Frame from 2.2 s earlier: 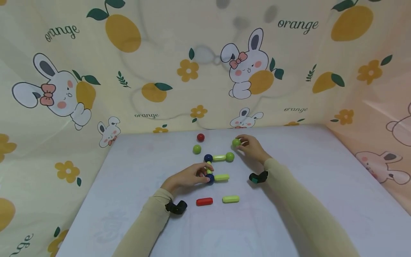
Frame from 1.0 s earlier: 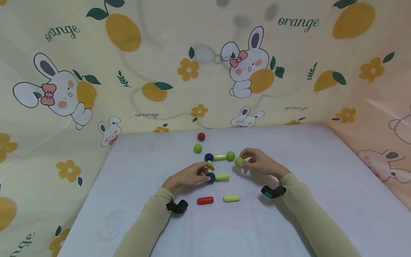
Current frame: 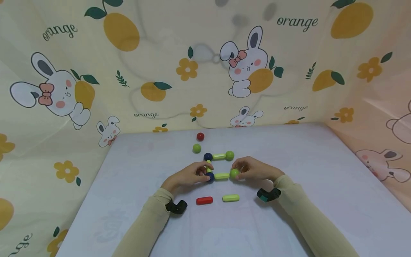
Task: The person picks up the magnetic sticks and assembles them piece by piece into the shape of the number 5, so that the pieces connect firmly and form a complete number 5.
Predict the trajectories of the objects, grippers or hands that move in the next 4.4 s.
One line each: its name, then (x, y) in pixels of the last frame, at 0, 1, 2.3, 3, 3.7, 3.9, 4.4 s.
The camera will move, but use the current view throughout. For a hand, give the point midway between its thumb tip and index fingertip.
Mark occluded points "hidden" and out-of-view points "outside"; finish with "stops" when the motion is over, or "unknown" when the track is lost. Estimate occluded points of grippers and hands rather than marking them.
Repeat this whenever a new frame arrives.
light green magnetic stick: (231, 198) (231, 198) (231, 198) (231, 198) (230, 198) (230, 192) (235, 185)
right hand: (237, 174) (235, 173) (235, 166) (236, 177) (229, 198) (231, 192) (237, 182)

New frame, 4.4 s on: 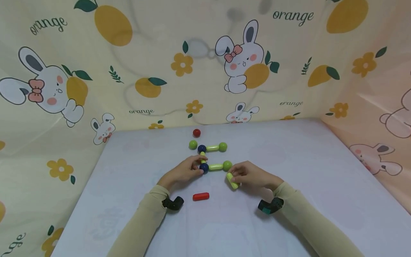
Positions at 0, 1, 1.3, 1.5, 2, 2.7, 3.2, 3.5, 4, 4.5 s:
left hand: (209, 165) (209, 165) (209, 165) (209, 165) (209, 165) (209, 165) (210, 165) (209, 165) (200, 153) (196, 142)
right hand: (233, 178) (234, 172) (234, 171) (234, 171) (234, 170) (235, 163) (233, 164) stops

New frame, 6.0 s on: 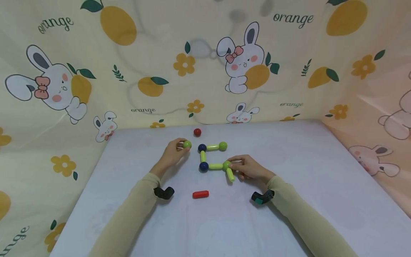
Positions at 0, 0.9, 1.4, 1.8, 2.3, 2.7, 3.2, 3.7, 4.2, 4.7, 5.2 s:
green magnetic ball: (187, 145) (207, 161) (225, 181) (228, 183) (234, 186) (234, 187) (232, 189) stops
left hand: (193, 144) (214, 162) (231, 182) (234, 184) (237, 186) (238, 184) (237, 187) (236, 186) (229, 181) (207, 186) (205, 195)
right hand: (232, 164) (231, 164) (231, 164) (231, 164) (231, 164) (231, 164) (231, 164) (235, 165) (235, 183) (235, 186) (233, 188)

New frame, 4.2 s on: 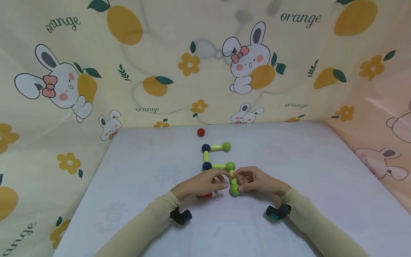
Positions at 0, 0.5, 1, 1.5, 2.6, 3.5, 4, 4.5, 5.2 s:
red magnetic stick: (204, 195) (204, 195) (204, 194) (210, 192) (223, 189) stops
left hand: (233, 182) (211, 186) (208, 195) (213, 194) (227, 189) (230, 188) (221, 174) (203, 141) (207, 134)

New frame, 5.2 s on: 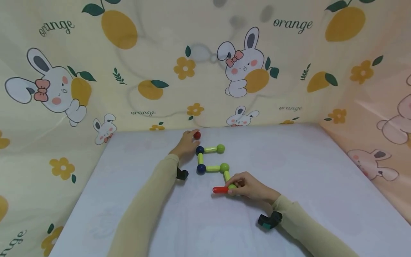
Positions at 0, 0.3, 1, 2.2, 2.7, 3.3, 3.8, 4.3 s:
red magnetic ball: (197, 135) (197, 137) (187, 141) (189, 166) (198, 182) (204, 190) stops
left hand: (203, 136) (203, 138) (194, 142) (197, 167) (205, 183) (212, 191) stops

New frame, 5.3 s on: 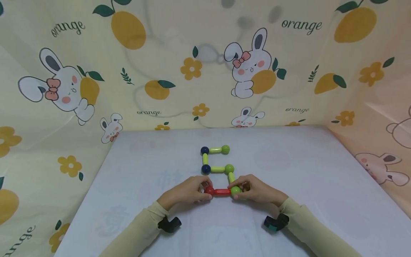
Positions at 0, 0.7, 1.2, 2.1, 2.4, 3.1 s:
left hand: (216, 194) (215, 194) (211, 187) (196, 161) (194, 160) (185, 151)
right hand: (234, 192) (234, 192) (236, 183) (239, 160) (242, 158) (246, 150)

